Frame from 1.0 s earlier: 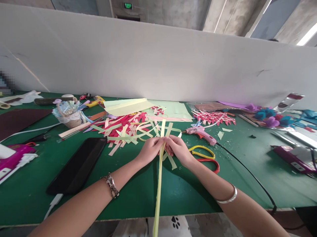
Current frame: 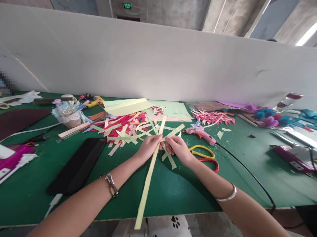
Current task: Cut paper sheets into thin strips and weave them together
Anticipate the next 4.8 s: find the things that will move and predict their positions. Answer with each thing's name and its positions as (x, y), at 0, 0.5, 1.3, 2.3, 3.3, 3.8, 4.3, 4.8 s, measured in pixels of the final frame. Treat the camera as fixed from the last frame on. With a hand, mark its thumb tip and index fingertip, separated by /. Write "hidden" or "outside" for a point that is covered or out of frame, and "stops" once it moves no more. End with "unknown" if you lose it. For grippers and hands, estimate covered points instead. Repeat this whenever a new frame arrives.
pale yellow paper strip: (168, 136) (169, 136) (169, 133) (171, 134) (172, 132) (176, 131) (177, 133) (177, 126)
pale yellow paper strip: (160, 137) (163, 135) (162, 131) (158, 131) (157, 132) (163, 129) (159, 126) (165, 126)

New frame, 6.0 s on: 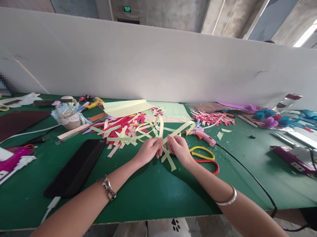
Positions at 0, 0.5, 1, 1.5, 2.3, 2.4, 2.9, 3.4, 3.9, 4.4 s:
pale yellow paper strip: (186, 125) (188, 130) (182, 131) (172, 146) (142, 151) (139, 154) (116, 137) (116, 133) (119, 138) (141, 148)
pale yellow paper strip: (160, 120) (159, 116) (140, 104) (136, 129) stops
left hand: (165, 138)/(164, 150) (165, 138)/(161, 147) (141, 122)/(146, 128) (142, 136)/(133, 151) (145, 149)/(138, 165) (144, 150)/(135, 168) (118, 136)/(111, 157) (110, 136)/(103, 156) (116, 142)/(115, 154) (148, 145)/(141, 153)
right hand: (167, 135)/(170, 147) (166, 135)/(171, 151) (165, 136)/(171, 153) (154, 174)/(167, 175) (163, 150)/(167, 122) (157, 151)/(154, 134) (157, 149)/(152, 151) (153, 147)/(146, 148) (159, 163)/(153, 137) (142, 153)/(137, 146)

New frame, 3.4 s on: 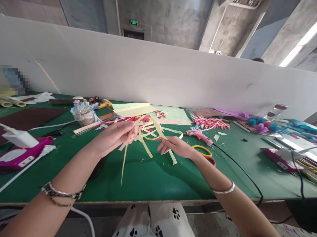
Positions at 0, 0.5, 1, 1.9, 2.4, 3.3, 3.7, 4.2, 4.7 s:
pale yellow paper strip: (140, 122) (138, 128) (154, 137) (164, 143) (159, 154) (164, 151) (158, 149) (157, 148) (158, 146)
left hand: (137, 123)/(129, 139) (137, 130)/(134, 141) (160, 135)/(153, 142) (162, 142)/(169, 153) (164, 149)/(163, 158) (161, 153)/(157, 162) (151, 151)/(147, 159) (157, 150)/(155, 153) (152, 146)/(152, 151)
right hand: (161, 140)/(154, 142) (166, 153)/(160, 132) (156, 139)/(151, 135) (165, 134)/(162, 136) (164, 143)/(165, 146) (164, 153)/(161, 150) (169, 149)/(170, 154) (163, 151)/(163, 158) (169, 153)/(167, 158)

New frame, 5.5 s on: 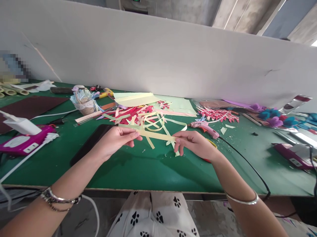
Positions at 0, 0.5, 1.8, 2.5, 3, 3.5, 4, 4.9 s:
pale yellow paper strip: (156, 136) (157, 135) (157, 133) (163, 150) (142, 170) (146, 149) (145, 143) (145, 143)
pale yellow paper strip: (150, 114) (150, 114) (150, 114) (150, 114) (150, 114) (144, 116) (162, 97) (170, 137)
left hand: (141, 134)/(141, 137) (140, 134)/(140, 137) (137, 134)/(138, 140) (162, 147)/(160, 157) (141, 158)/(137, 159) (148, 170)/(153, 163) (146, 156)/(150, 150) (174, 140)/(176, 152)
right hand: (176, 140)/(171, 141) (179, 137)/(174, 140) (180, 131)/(180, 138) (171, 144)/(174, 154) (159, 147)/(163, 153) (146, 119)/(141, 118) (172, 85)/(164, 83) (177, 123)/(165, 121)

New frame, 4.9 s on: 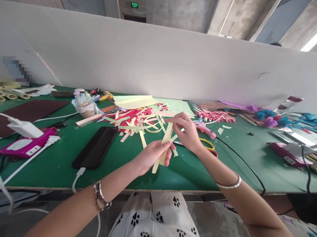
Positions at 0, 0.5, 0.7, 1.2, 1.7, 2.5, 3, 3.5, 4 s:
pale yellow paper strip: (167, 137) (166, 169) (161, 147) (156, 150) (154, 149) (152, 148) (151, 150) (153, 151) (150, 150)
left hand: (172, 140)/(174, 152) (162, 153)/(158, 159) (160, 152)/(151, 158) (158, 156)/(150, 161) (152, 153)/(150, 157) (152, 153)/(146, 160) (152, 154)/(147, 163) (150, 152)/(151, 158) (151, 150)/(152, 155)
right hand: (175, 124)/(163, 123) (167, 163)/(159, 148) (165, 157)/(162, 149) (155, 155)/(158, 149) (157, 149)/(161, 154) (163, 144)/(162, 149) (153, 156)/(156, 156) (156, 145)/(160, 151) (153, 150)/(156, 156)

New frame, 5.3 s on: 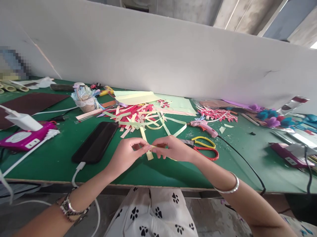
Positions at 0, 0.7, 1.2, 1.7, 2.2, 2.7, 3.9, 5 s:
pale yellow paper strip: (151, 147) (151, 146) (152, 143) (149, 139) (148, 138) (147, 137) (149, 149) (140, 149)
curled pale yellow paper strip: (155, 127) (155, 127) (155, 127) (155, 127) (155, 127) (155, 127) (155, 127) (146, 97)
left hand: (151, 145)/(149, 152) (149, 146)/(148, 148) (141, 142)/(141, 145) (132, 139)/(131, 143) (128, 140)/(128, 146) (127, 140)/(126, 147) (147, 150)/(139, 165) (147, 156)/(148, 148)
right hand: (152, 150)/(153, 155) (154, 148)/(154, 156) (161, 148)/(160, 151) (167, 140)/(166, 144) (169, 137)/(168, 139) (168, 134)/(170, 139) (160, 136)/(164, 141) (157, 105)/(157, 108)

